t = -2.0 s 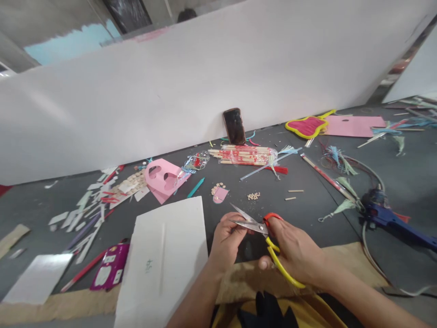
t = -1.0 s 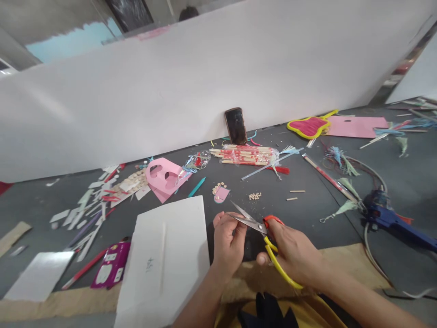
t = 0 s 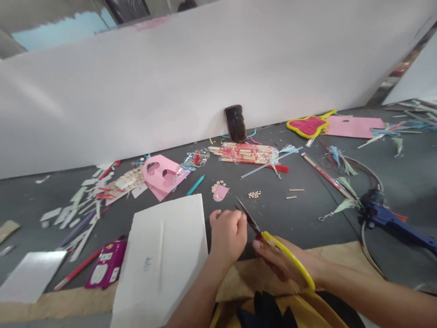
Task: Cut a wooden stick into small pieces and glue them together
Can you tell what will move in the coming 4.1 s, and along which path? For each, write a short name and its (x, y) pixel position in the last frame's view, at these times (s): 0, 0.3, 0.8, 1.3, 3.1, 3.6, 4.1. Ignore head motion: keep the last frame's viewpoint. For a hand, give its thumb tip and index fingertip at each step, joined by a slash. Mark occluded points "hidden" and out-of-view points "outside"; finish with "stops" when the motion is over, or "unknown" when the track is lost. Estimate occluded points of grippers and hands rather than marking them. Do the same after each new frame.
scissors with red and yellow handles: (262, 235) (258, 230) (260, 228) (262, 228) (313, 192) stops
left hand: (242, 215)/(246, 228) (242, 212)/(242, 219) (241, 213)/(244, 220) (233, 209)/(234, 218) unknown
right hand: (253, 241)/(266, 259) (250, 236)/(258, 251) (255, 237)/(259, 252) (253, 228)/(261, 251) unknown

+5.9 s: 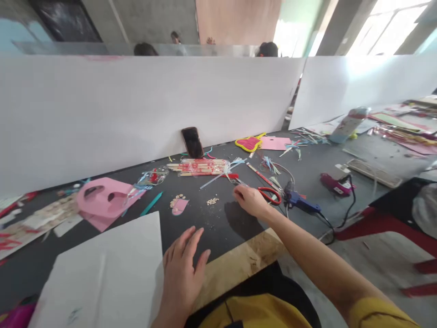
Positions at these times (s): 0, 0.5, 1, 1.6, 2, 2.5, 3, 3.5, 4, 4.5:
blue hot glue gun: (295, 199) (297, 199) (283, 195) (263, 190) (242, 189) (247, 185) (242, 191) (239, 193) (243, 190) (247, 186)
left hand: (203, 246)/(203, 231) (174, 274)/(176, 258) (169, 261)/(176, 242) (199, 245)/(205, 226) (203, 204)/(205, 197) (218, 196)/(218, 199) (211, 198)/(209, 202) (214, 201)/(211, 203) (208, 205)/(208, 206) (204, 216)/(202, 199)
right hand: (231, 196)/(233, 192) (305, 206)/(299, 188) unknown

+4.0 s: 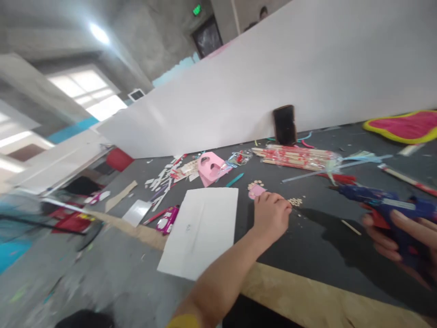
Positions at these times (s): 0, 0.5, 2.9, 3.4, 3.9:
blue hot glue gun: (372, 214) (383, 213) hidden hidden outside
large white foam board: (201, 228) (201, 228) (201, 228) (200, 236) (201, 240)
left hand: (291, 209)/(291, 211) (283, 220)/(285, 199) (234, 211)/(228, 188) (221, 199)/(223, 178) (232, 228)/(238, 222)

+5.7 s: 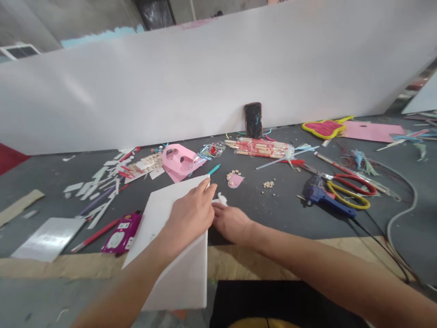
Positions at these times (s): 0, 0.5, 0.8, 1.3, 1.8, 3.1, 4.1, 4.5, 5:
blue hot glue gun: (320, 194) (320, 194) (320, 194) (320, 194) (320, 194) (320, 194) (320, 194) (321, 194) (398, 196)
large white foam board: (172, 246) (184, 231) stops
crumpled white tissue: (221, 200) (296, 216) (284, 215) (318, 232) outside hidden (213, 162) (200, 174) (200, 174)
left hand: (205, 202)/(215, 185) (223, 208)/(228, 196) (251, 210)/(254, 198) (260, 224)/(265, 212) (254, 230)/(260, 219) (243, 222)/(243, 216) (206, 165)/(207, 161) (234, 183)/(236, 178) (262, 192)/(265, 197)
right hand: (221, 222)/(217, 220) (315, 218)/(300, 215) (303, 216)/(286, 214) (345, 260)/(315, 242) outside unknown

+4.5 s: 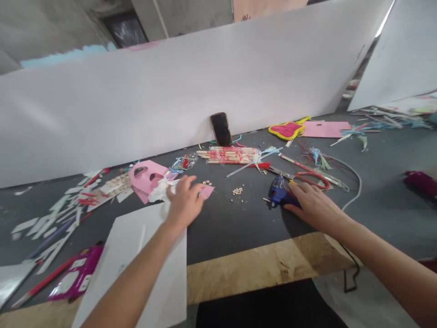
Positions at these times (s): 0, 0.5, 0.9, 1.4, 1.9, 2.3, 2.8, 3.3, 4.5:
blue hot glue gun: (281, 193) (330, 189) (285, 226) (277, 224) stops
left hand: (200, 194)/(203, 188) (229, 199)/(234, 203) (237, 207)/(234, 209) stops
right hand: (287, 202)/(285, 190) (316, 195)/(307, 195) (284, 230)/(271, 238) (275, 228)/(264, 244) (271, 227)/(267, 245) (270, 228)/(268, 248) (270, 228)/(268, 247) (270, 228)/(270, 248) (270, 227)/(271, 248)

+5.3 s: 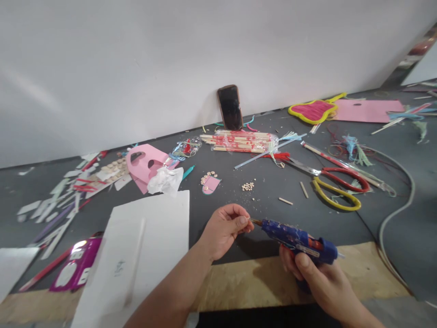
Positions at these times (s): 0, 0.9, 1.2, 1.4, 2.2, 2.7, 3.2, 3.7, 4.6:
blue hot glue gun: (302, 241) (305, 242) (321, 242) (356, 216) (322, 201) stops
tiny wooden piece: (250, 220) (250, 219) (247, 218) (247, 217) (234, 208) (233, 206) (238, 209) (237, 211) (241, 210)
tiny wooden piece: hidden hidden hidden hidden (255, 198) (250, 201) (242, 208) (240, 211) (243, 210)
left hand: (251, 217)/(246, 218) (250, 217)/(245, 215) (249, 216)/(243, 215) (248, 215)/(243, 216) (239, 207)/(233, 210) (236, 208)/(232, 206) (239, 209)/(234, 212) (239, 210)/(236, 211) (242, 210)/(240, 217)
right hand: (297, 251)/(296, 273) (299, 249)/(296, 272) (318, 248)/(309, 270) (335, 220)/(328, 221) (262, 200)/(257, 200) (250, 200)/(249, 201) (241, 208)/(243, 209) (239, 211)/(241, 211) (242, 209)/(242, 210)

